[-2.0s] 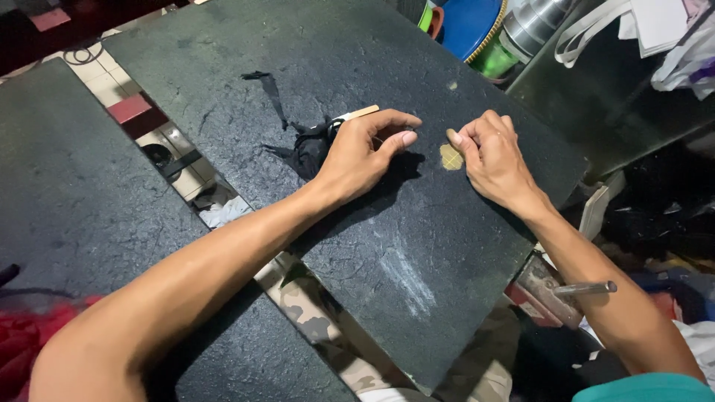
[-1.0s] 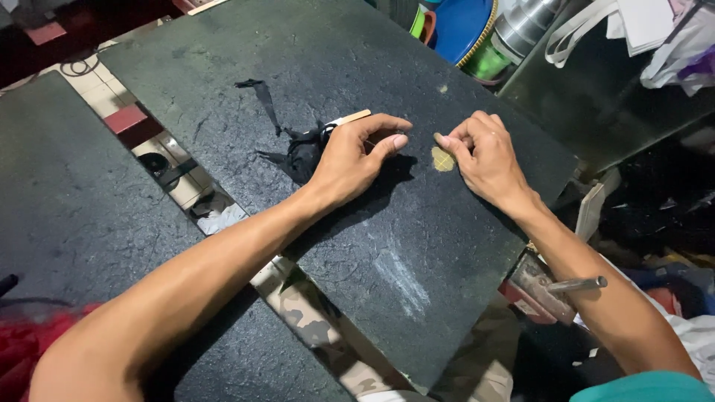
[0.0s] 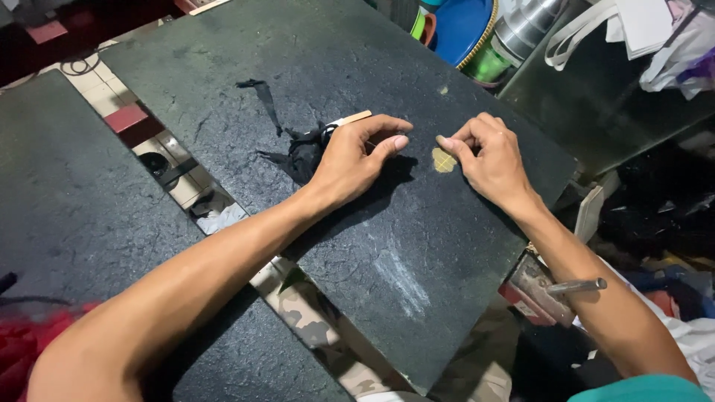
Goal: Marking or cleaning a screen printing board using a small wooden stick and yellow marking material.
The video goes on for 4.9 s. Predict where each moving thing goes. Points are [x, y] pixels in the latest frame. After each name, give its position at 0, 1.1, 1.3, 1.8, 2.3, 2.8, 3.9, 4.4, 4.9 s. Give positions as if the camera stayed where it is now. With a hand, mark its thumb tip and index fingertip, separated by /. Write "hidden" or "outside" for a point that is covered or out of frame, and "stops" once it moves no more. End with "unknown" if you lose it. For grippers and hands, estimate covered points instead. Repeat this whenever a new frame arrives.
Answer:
small olive-yellow lump: [440, 140] [434, 148] [445, 141] [450, 134] [451, 135] [447, 143] [433, 161] [432, 167] [426, 180]
left hand: [404, 136]/[412, 122] [405, 137]/[412, 123] [405, 136]/[412, 123] [403, 136]/[412, 123] [405, 136]/[411, 123] [404, 138]/[413, 124] [409, 146]/[416, 122] [430, 169]/[444, 161] [429, 167]/[442, 165]
right hand: [442, 142]/[454, 144] [438, 150]/[456, 144] [445, 141]/[459, 147] [452, 136]/[464, 147] [451, 137]/[466, 145] [448, 145]/[462, 146] [439, 149]/[475, 110] [429, 159]/[468, 114] [429, 166]/[473, 119]

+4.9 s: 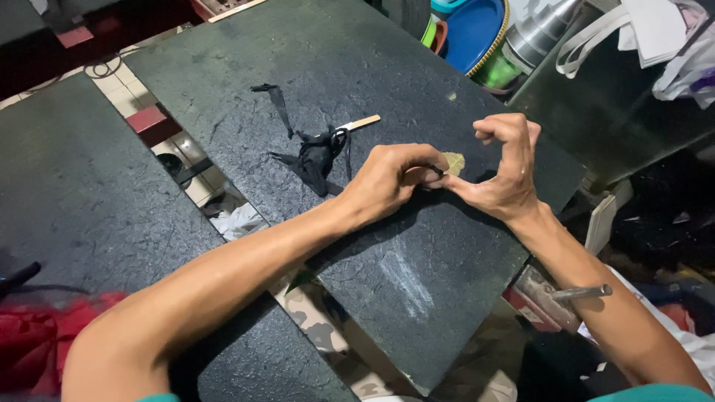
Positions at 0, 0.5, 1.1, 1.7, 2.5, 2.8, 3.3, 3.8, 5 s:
small olive-yellow lump: [431, 184] [433, 197] [462, 181] [439, 189] [474, 134] [465, 170] [464, 172] [455, 154] [443, 157]
left hand: [435, 171]/[447, 169] [437, 180]/[447, 174] [435, 169]/[445, 153] [444, 178]/[453, 169] [414, 143]/[433, 142] [406, 137]/[426, 136] stops
right hand: [435, 170]/[479, 125] [433, 191]/[479, 132] [461, 182]/[486, 132] [439, 186]/[482, 130] [475, 133]/[474, 138] [471, 166]/[463, 162] [470, 164]/[460, 165] [459, 146]/[453, 145] [451, 154]/[448, 143]

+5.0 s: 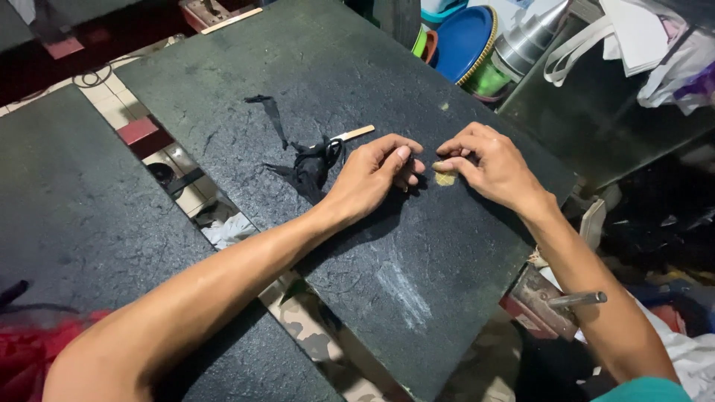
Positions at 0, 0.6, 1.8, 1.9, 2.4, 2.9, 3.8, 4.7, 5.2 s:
small olive-yellow lump: [438, 166] [435, 155] [435, 162] [436, 160] [443, 151] [466, 137] [454, 212] [449, 206] [450, 205]
left hand: [404, 147]/[422, 150] [405, 147]/[422, 150] [405, 148]/[423, 151] [405, 147]/[423, 151] [406, 148]/[424, 150] [410, 148]/[424, 147] [445, 186]/[456, 179] [440, 183]/[451, 168] [439, 183]/[449, 172]
right hand: [446, 163]/[442, 153] [443, 151]/[450, 159] [438, 163]/[447, 153] [440, 159]/[448, 156] [449, 150]/[459, 160] [467, 138]/[463, 128] [458, 205]/[462, 109] [448, 195]/[473, 102] [449, 202]/[473, 104]

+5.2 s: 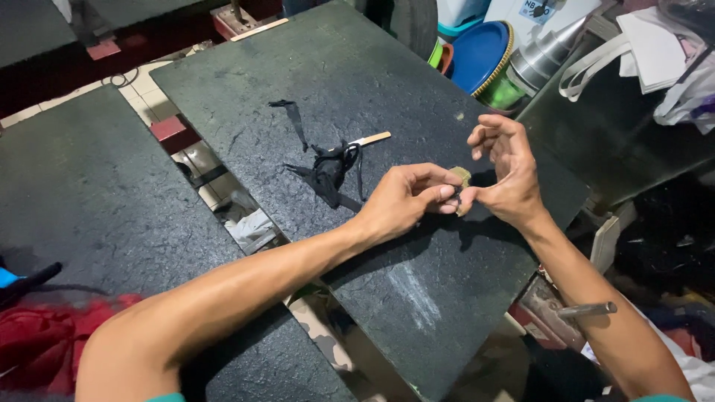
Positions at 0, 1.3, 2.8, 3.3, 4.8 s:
small olive-yellow lump: [461, 211] [435, 202] [478, 176] [472, 184] [438, 180]
left hand: [452, 190]/[461, 179] [448, 179]/[447, 176] [436, 161]/[438, 171] [413, 150]/[433, 158] [409, 150]/[418, 124]
right hand: [460, 208]/[487, 115] [449, 196]/[500, 141] [484, 176]/[468, 171] [486, 185]/[462, 175] [446, 181]/[449, 180]

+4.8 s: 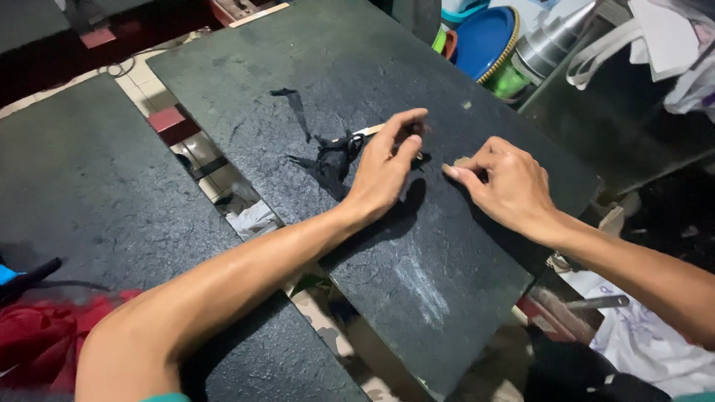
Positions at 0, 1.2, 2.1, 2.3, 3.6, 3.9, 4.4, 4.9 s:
small olive-yellow lump: [446, 169] [444, 174] [450, 164] [452, 165] [450, 164] [464, 151] [449, 167] [450, 165]
left hand: [417, 136]/[427, 109] [418, 140]/[429, 115] [422, 145]/[437, 123] [423, 145]/[439, 125] [423, 149]/[439, 129] [412, 148]/[423, 138] [410, 144]/[402, 152] [412, 143]/[399, 154]
right hand: [454, 169]/[457, 169] [453, 173]/[459, 169] [459, 164]/[458, 178] [461, 167]/[460, 179] [464, 164]/[466, 185] [464, 154]/[465, 164] [451, 164]/[455, 179] [450, 161]/[455, 178]

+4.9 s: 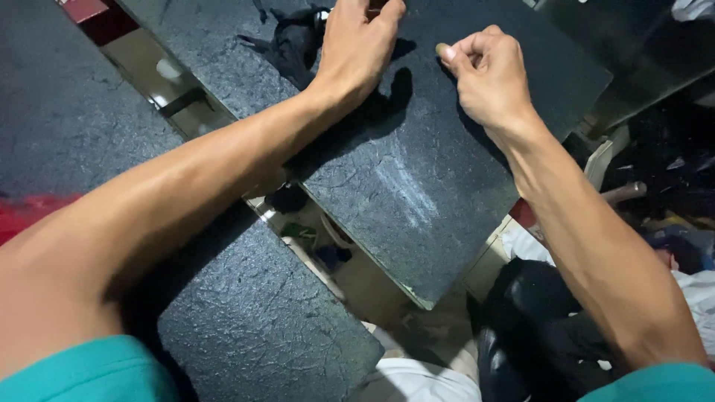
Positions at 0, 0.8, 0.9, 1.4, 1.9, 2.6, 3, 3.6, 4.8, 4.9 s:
small olive-yellow lump: [441, 49] [470, 19] [456, 25] [438, 53] [439, 52] [428, 63] [438, 55] stops
left hand: [394, 3]/[378, 21] outside/[363, 22] outside/[370, 24] outside/[382, 20] [397, 5]/[385, 19] [393, 5]/[388, 17] [397, 6]/[385, 21] stops
right hand: [442, 45]/[447, 67] [478, 20]/[483, 21] [460, 26]/[468, 37] [439, 50]/[449, 67] [439, 48]/[448, 65] [428, 59]/[438, 64] [439, 51]/[449, 70] stops

